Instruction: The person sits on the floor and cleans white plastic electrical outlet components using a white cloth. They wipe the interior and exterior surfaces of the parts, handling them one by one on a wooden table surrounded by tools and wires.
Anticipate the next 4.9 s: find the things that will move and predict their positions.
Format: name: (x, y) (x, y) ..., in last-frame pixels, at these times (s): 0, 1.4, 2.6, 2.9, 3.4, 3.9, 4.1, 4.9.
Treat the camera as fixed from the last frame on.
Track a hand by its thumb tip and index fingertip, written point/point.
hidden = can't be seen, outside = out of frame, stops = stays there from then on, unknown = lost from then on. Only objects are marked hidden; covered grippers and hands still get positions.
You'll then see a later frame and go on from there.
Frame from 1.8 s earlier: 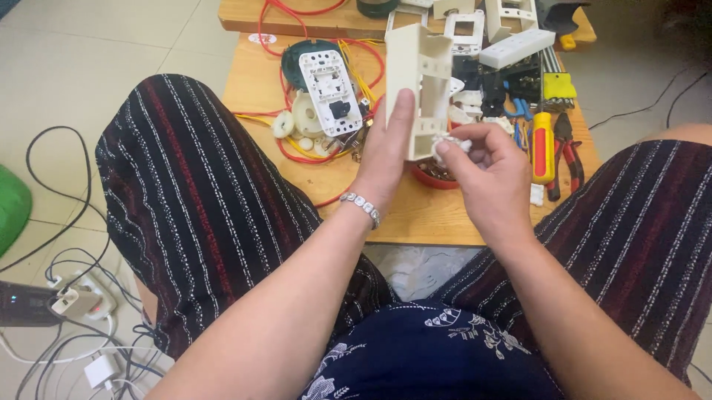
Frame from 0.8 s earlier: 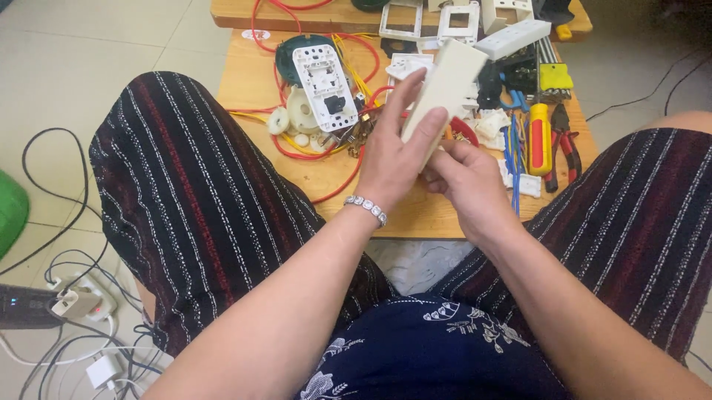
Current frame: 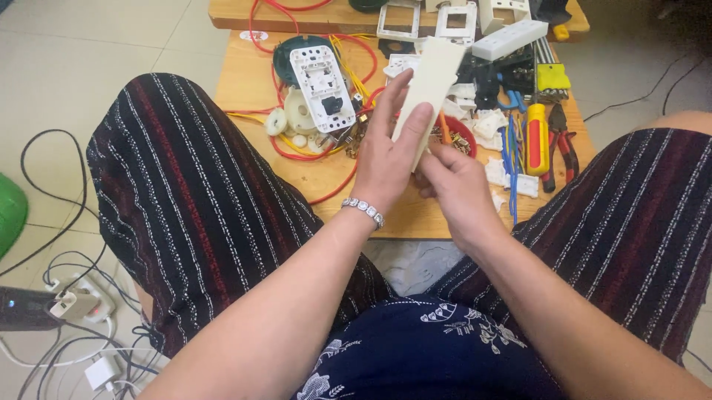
cream plastic outlet box: (432, 94) (434, 101) (390, 77) (401, 78) (405, 83) (401, 92) (391, 98) (411, 93)
crumpled white cloth: hidden hidden (474, 116) (455, 121) (425, 148) (419, 152) (459, 124) (417, 157)
left hand: (427, 111)/(411, 70) (427, 117)/(418, 79) (353, 79)/(394, 65) (367, 81)/(400, 68) (372, 87)/(404, 73) (370, 75)/(392, 83) (350, 82)/(391, 85) (389, 83)/(399, 85)
right hand: (417, 155)/(406, 154) (421, 163)/(417, 177) (496, 110)/(474, 120) (472, 125)/(460, 128) (433, 147)/(425, 137) (425, 144)/(419, 139) (470, 122)/(467, 120) (415, 164)/(416, 146)

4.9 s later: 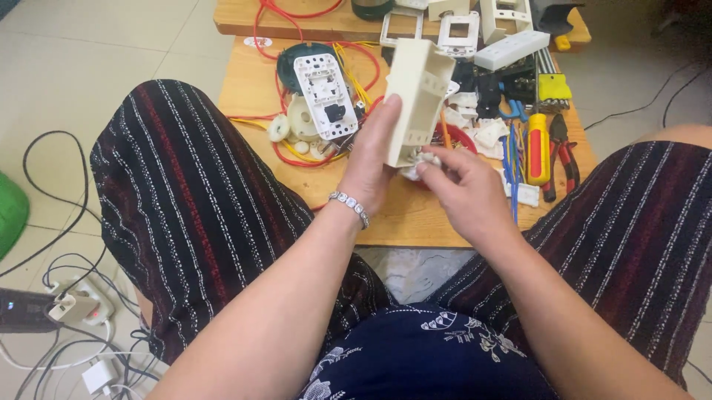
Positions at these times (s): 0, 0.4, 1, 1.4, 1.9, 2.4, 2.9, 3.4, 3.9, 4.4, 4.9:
cream plastic outlet box: (417, 102) (431, 111) (425, 105) (423, 103) (419, 102) (423, 104) (415, 104) (420, 104) (426, 108) (428, 109) (432, 114)
crumpled white cloth: (422, 164) (411, 173) (412, 170) (414, 173) (423, 163) (423, 169) (420, 172) (410, 174) (394, 178) (412, 175) (408, 179)
left hand: (396, 93)/(405, 93) (420, 108)/(413, 94) (408, 98)/(411, 99) (405, 97)/(404, 101) (400, 91)/(407, 97) (403, 96)/(407, 96) (391, 89)/(405, 98) (387, 93)/(403, 99) (387, 95)/(403, 107) (390, 91)/(404, 96) (411, 99)/(406, 105)
right hand: (420, 172)/(421, 153) (409, 190)/(407, 166) (402, 180)/(395, 163) (413, 182)/(406, 160) (419, 177)/(434, 150) (424, 185)/(416, 163) (427, 185)/(413, 160) (418, 186)/(401, 163) (398, 194)/(387, 170) (419, 188)/(408, 170) (413, 192)/(414, 190)

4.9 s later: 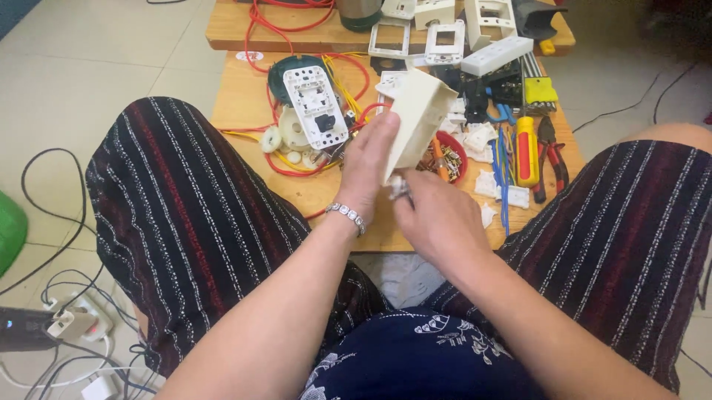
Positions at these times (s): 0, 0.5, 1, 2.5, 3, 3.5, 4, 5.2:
cream plastic outlet box: (419, 122) (417, 121) (404, 118) (388, 117) (388, 125) (384, 137) (383, 139) (388, 140)
crumpled white cloth: (398, 187) (399, 187) (390, 181) (440, 143) (443, 147) (442, 137) (426, 133) (442, 139)
left hand: (396, 109)/(394, 114) (390, 106)/(398, 118) (360, 103)/(389, 115) (368, 94)/(394, 110) (376, 102)/(400, 124) (370, 113)/(389, 143) (370, 114)/(401, 150) (375, 117)/(401, 144)
right hand: (404, 200)/(405, 197) (401, 204)/(392, 188) (394, 198)/(374, 173) (425, 152)/(432, 148) (431, 155)/(439, 139) (436, 151)/(435, 120) (416, 139)/(426, 128) (446, 135)/(456, 117)

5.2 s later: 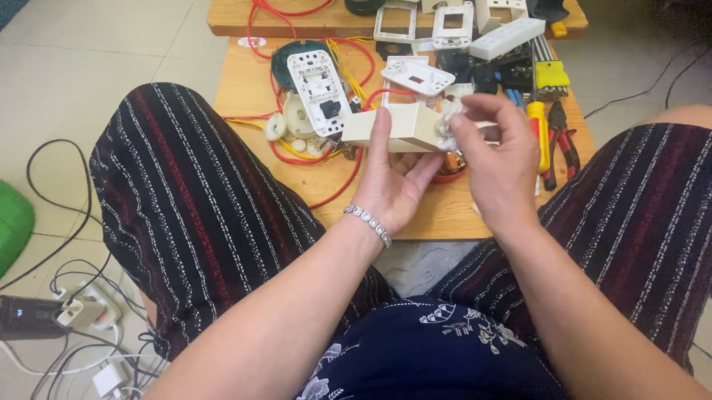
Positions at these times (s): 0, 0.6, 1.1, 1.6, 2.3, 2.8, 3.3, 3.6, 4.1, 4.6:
cream plastic outlet box: (394, 128) (391, 130) (392, 128) (315, 77) (282, 104) (272, 115) (275, 130) stops
crumpled white cloth: (449, 126) (441, 121) (441, 121) (477, 127) (460, 143) (453, 148) (451, 151) (447, 152) (444, 155) (449, 124)
left hand: (381, 103)/(406, 132) (373, 104)/(407, 134) (377, 102)/(405, 134) (344, 85)/(284, 60) (316, 113)/(254, 104) (343, 113)/(276, 87) (423, 140)/(415, 98) (410, 152)/(397, 117) (402, 159)/(388, 139) (415, 159)/(407, 130)
right hand: (454, 121)/(464, 103) (436, 136)/(439, 109) (434, 135)/(435, 110) (483, 130)/(482, 118) (461, 143)/(464, 133) (454, 146)/(457, 137) (450, 148)/(454, 140) (446, 149)/(449, 142) (442, 153)/(447, 143) (454, 123)/(461, 116)

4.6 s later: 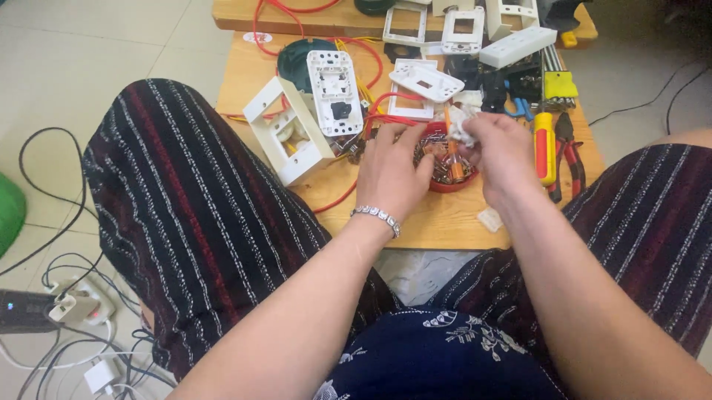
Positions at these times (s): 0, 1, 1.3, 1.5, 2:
crumpled white cloth: (462, 124) (451, 129) (467, 133) (448, 129) (437, 125)
white rounded switch plate with rectangular hole: (426, 81) (427, 98) (396, 106) (403, 108) (396, 109)
left hand: (427, 157)/(420, 128) (409, 99)/(419, 119) (417, 114)/(409, 125) (431, 123)/(417, 130) (409, 119)/(415, 122)
right hand: (468, 123)/(475, 116) (458, 124)/(449, 107) (471, 124)/(469, 102) (459, 120)/(474, 108) (435, 146)/(441, 114)

